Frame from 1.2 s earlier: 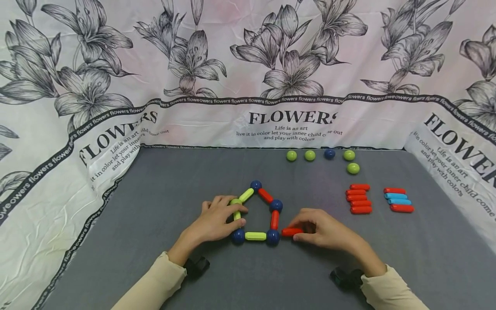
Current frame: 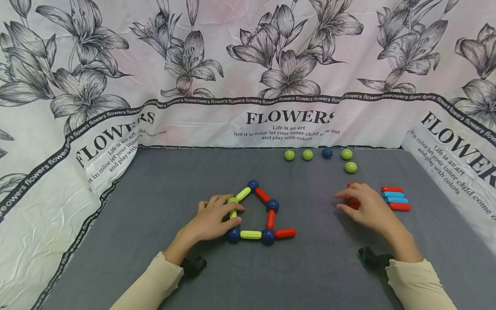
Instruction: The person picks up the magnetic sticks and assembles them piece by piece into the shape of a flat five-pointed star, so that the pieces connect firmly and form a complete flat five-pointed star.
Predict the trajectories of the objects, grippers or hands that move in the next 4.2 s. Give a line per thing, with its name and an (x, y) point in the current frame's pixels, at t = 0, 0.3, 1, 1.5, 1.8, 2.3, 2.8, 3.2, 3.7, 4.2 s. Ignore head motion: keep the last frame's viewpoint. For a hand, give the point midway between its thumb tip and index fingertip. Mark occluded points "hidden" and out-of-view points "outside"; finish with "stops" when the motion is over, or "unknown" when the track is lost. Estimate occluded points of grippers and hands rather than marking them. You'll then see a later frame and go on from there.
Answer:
red magnetic stick: (353, 207) (358, 208) (353, 207) (309, 206) (288, 207) (282, 210) stops
green magnetic ball: (308, 155) (308, 155) (308, 155) (308, 155) (308, 155) (308, 155) (308, 155) (308, 155) (305, 157) (300, 176)
right hand: (339, 204) (355, 206) (354, 208) (311, 209) (290, 211) (286, 211) (295, 192) (312, 160) (307, 157) (301, 176)

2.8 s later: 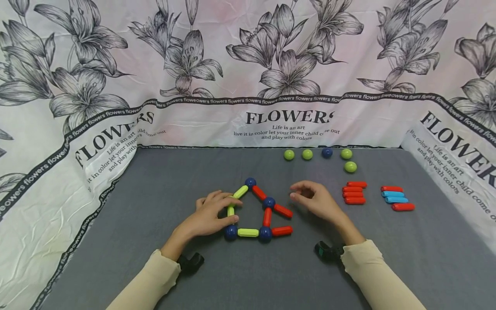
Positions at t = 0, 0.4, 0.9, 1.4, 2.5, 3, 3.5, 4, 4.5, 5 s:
red magnetic stick: (282, 231) (282, 231) (282, 231) (282, 231) (282, 231) (280, 231) (280, 228) (256, 245) stops
green magnetic ball: (307, 154) (307, 154) (305, 157) (300, 176) (298, 219) (296, 223) stops
right hand: (295, 192) (311, 160) (306, 156) (300, 175) (293, 223) (290, 225) (290, 224) (315, 199) (356, 195) (357, 201)

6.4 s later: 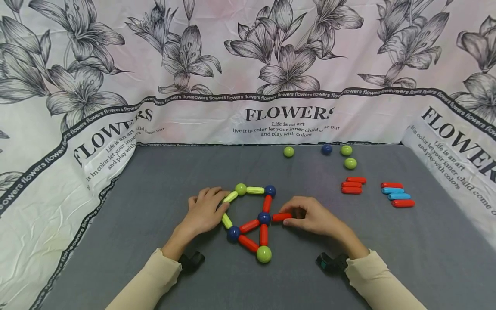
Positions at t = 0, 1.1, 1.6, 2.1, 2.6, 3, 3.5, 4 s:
red magnetic stick: (282, 217) (280, 228) stops
red magnetic stick: (352, 190) (351, 190) (328, 195) (288, 206) stops
right hand: (286, 217) (345, 188) (328, 196) (290, 206) (288, 207) stops

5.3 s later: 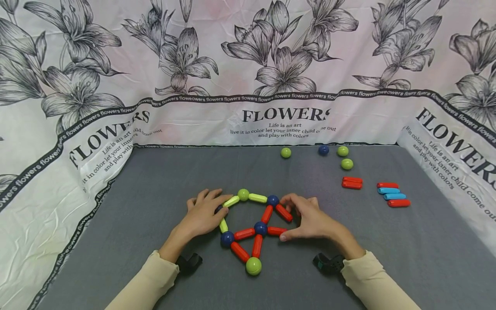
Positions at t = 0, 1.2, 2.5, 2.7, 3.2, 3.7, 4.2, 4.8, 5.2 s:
green magnetic ball: (286, 152) (286, 152) (286, 152) (286, 153) (286, 164) (289, 189) (295, 216) (292, 222) (291, 222)
right hand: (283, 219) (284, 217) (289, 153) (287, 154) (288, 164) (292, 189) (297, 216) (293, 220) (288, 224)

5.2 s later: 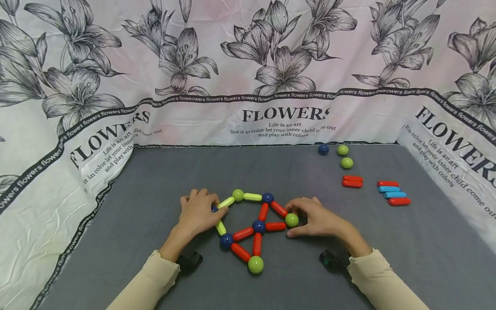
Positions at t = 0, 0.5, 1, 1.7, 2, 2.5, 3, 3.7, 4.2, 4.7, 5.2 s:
magnetic stick and ball pentagon frame: (242, 214) (242, 214) (240, 215) (243, 214) (244, 214) (249, 205) (249, 205) (250, 209) (253, 215) stops
red magnetic stick: (276, 226) (275, 225) (252, 254) stops
red magnetic stick: (353, 183) (353, 183) (353, 183) (353, 183) (353, 183) (353, 183) (353, 183) (351, 184) (330, 186) (290, 205) (286, 206)
green magnetic ball: (291, 220) (291, 221) (290, 224) (260, 272) stops
left hand: (227, 209) (227, 209) (227, 208) (228, 202) (228, 199) (236, 197) (236, 209) (239, 215) stops
right hand: (289, 223) (287, 222) (287, 223) (289, 216) (290, 219) (290, 220) (313, 191) (355, 184) (333, 187) (294, 204) (293, 203)

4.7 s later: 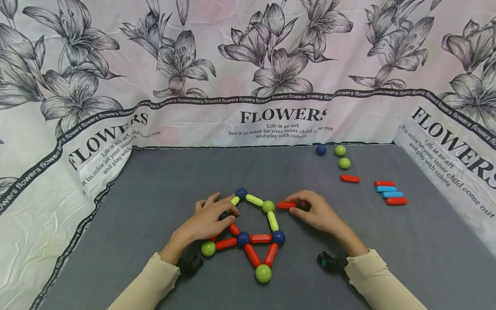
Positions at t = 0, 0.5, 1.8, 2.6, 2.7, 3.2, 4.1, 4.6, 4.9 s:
magnetic stick and ball pentagon frame: (252, 218) (252, 218) (252, 218) (245, 212) stops
red magnetic stick: (288, 205) (284, 207) (279, 203) stops
red magnetic stick: (350, 179) (350, 179) (342, 186) (286, 223) stops
left hand: (240, 217) (241, 217) (240, 216) (235, 208) unknown
right hand: (292, 205) (291, 204) (342, 184) (287, 223) (286, 225) (289, 216) (291, 204) (315, 184) (345, 170)

